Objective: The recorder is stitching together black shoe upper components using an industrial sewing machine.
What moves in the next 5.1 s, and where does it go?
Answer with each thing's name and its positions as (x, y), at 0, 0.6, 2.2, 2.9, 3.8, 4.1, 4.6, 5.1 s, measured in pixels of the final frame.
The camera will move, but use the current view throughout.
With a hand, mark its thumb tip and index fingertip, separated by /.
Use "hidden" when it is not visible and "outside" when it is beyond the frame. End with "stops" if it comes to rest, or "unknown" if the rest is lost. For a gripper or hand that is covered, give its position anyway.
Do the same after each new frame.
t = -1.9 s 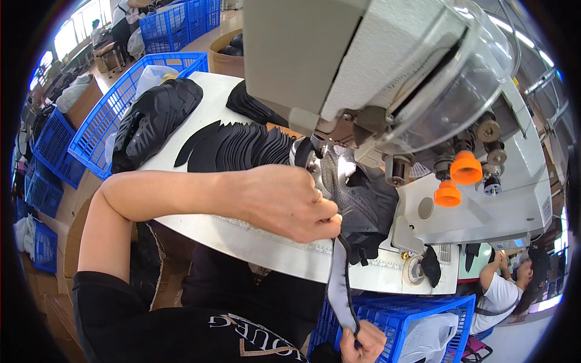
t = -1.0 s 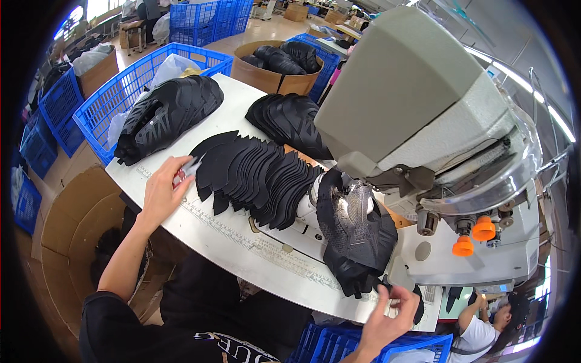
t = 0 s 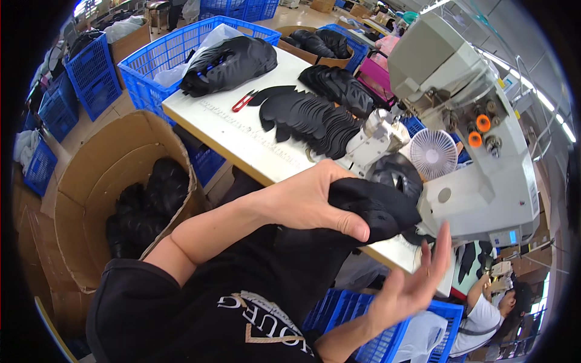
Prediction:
black shoe upper: (372, 209) (319, 264) (323, 280) (321, 285) (338, 275) (335, 281) (336, 279) (327, 272)
left hand: (363, 244)/(363, 217) (318, 218)/(335, 205) (343, 245)/(342, 234) (338, 243)/(348, 244) (336, 224)/(345, 214) (342, 268)/(353, 247) (327, 258)/(328, 242) (317, 216)/(312, 212)
right hand: (392, 261)/(450, 233) (363, 268)/(366, 245) (370, 276)/(379, 246) (358, 276)/(369, 252) (402, 281)/(403, 258) (399, 274)/(398, 248) (397, 276)/(397, 255) (397, 276)/(392, 249)

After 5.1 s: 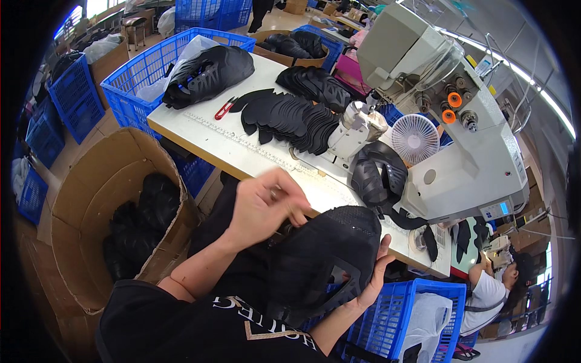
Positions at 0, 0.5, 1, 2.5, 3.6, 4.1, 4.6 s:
black shoe upper: (325, 261) (329, 270) (321, 272) (361, 152) (368, 144) (366, 150) (366, 151)
curved black fabric piece: hidden hidden hidden (354, 122) (332, 138) stops
left hand: (306, 205)/(301, 201) (346, 265)/(352, 251) (345, 269)/(352, 246) (353, 136)/(369, 122) (351, 137)/(363, 119) (353, 139)/(360, 121) (352, 135)/(355, 123)
right hand: (394, 257)/(386, 231) (389, 263)/(377, 237) (382, 252)/(370, 230) (376, 160)/(370, 140) unknown

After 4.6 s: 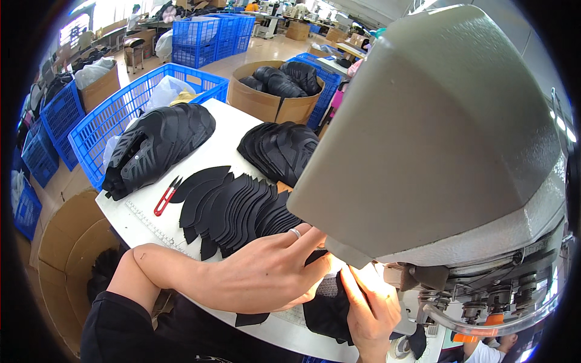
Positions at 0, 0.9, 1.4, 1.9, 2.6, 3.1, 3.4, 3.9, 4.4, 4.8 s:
black shoe upper: (327, 307) (323, 306) (325, 302) (328, 304) (338, 303) (347, 307) (354, 308) (330, 302) (355, 293) (358, 311)
curved black fabric piece: (268, 299) (273, 291) (278, 297) (283, 294) (294, 297) (306, 309) (319, 317) (348, 285) (342, 313) (338, 306)
left hand: (308, 284)/(313, 268) (296, 268)/(318, 261) (298, 271)/(324, 261) (292, 268)/(315, 263) (298, 268)/(318, 260) (313, 276)/(314, 271) (312, 282)/(318, 281) (316, 268)/(333, 254) (315, 287)/(319, 286) (313, 278)/(322, 271)
right hand: (350, 290)/(345, 274) (350, 296)/(345, 278) (351, 293)/(348, 276) (350, 296)/(350, 280) (364, 288)/(356, 274) (383, 287)/(369, 273) (387, 274)/(378, 264) (327, 289)/(341, 282) (338, 304)/(346, 292) (342, 304)/(350, 292)

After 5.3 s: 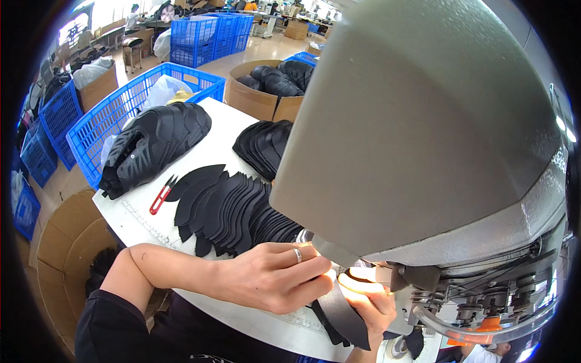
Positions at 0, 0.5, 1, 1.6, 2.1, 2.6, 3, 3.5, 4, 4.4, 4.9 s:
black shoe upper: (334, 325) (335, 322) (328, 321) (330, 321) (327, 315) (324, 315) (323, 314) (323, 312) (321, 311) (322, 309) (322, 305)
curved black fabric piece: (340, 309) (345, 302) (343, 306) (348, 304) (348, 299) (347, 300) (345, 298) (344, 297) (340, 297) (341, 296) (337, 293)
left hand: (309, 278)/(314, 277) (311, 269)/(319, 268) (315, 279)/(319, 277) (316, 277)/(319, 276) (314, 273)/(316, 270) (315, 278)/(320, 271) (313, 277)/(319, 268) (309, 279)/(316, 271) (308, 281)/(316, 273) (308, 278)/(315, 270) (308, 270)/(316, 265)
right hand: (337, 300)/(344, 287) (341, 302)/(345, 290) (343, 298)/(352, 286) (340, 297)/(349, 288) (348, 295)/(354, 286) (346, 296)/(357, 287) (339, 302)/(355, 286) (340, 306)/(353, 288) (342, 295)/(347, 287) (338, 295)/(349, 280) (340, 296)/(347, 280)

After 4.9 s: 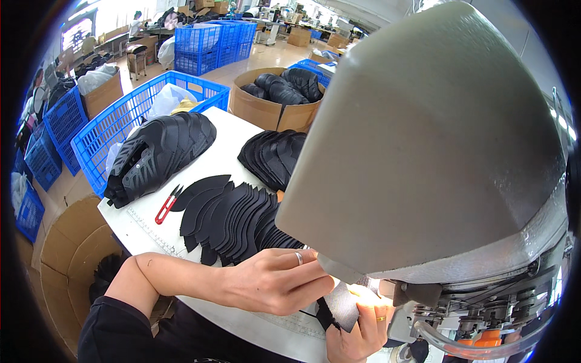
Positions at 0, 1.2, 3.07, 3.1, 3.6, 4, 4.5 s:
curved black fabric piece: (342, 304) (339, 298) (338, 294) (338, 294) (338, 291) (339, 292) (341, 287)
right hand: (345, 306)/(352, 292) (348, 318)/(352, 313) (355, 311)/(350, 300) (355, 311)/(350, 301) (353, 304)/(350, 297) stops

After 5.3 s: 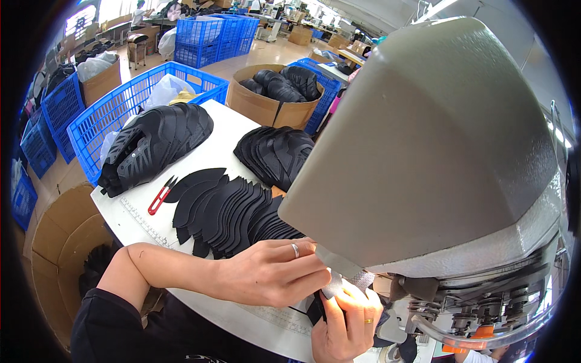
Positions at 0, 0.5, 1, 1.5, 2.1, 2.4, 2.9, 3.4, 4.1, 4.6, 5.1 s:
black shoe upper: (350, 295) (364, 292) (369, 298) (369, 303) (364, 301) (372, 305) (371, 306) (372, 304) (328, 315) (334, 312) (334, 311)
curved black fabric piece: (333, 284) (332, 280) (330, 277) (341, 281) (353, 279) (350, 278) (349, 280) (349, 281) hidden hidden hidden
left hand: (309, 277)/(314, 274) (306, 279)/(320, 271) (302, 277)/(313, 269) (307, 278)/(319, 271) (305, 270)/(314, 261) (305, 271)/(312, 264) (303, 274)/(316, 266) (300, 271)/(324, 259) (306, 271)/(322, 262) (298, 257)/(295, 251) (300, 258)/(299, 253)
right hand: (334, 299)/(331, 290) (335, 297)/(332, 286) (328, 307)/(322, 292) (326, 308)/(321, 289) (319, 306)/(323, 286) (325, 307)/(326, 291) (322, 307)/(325, 288) (324, 297)/(323, 284) (336, 292)/(335, 281) (349, 291)/(340, 279) (361, 282)/(354, 273)

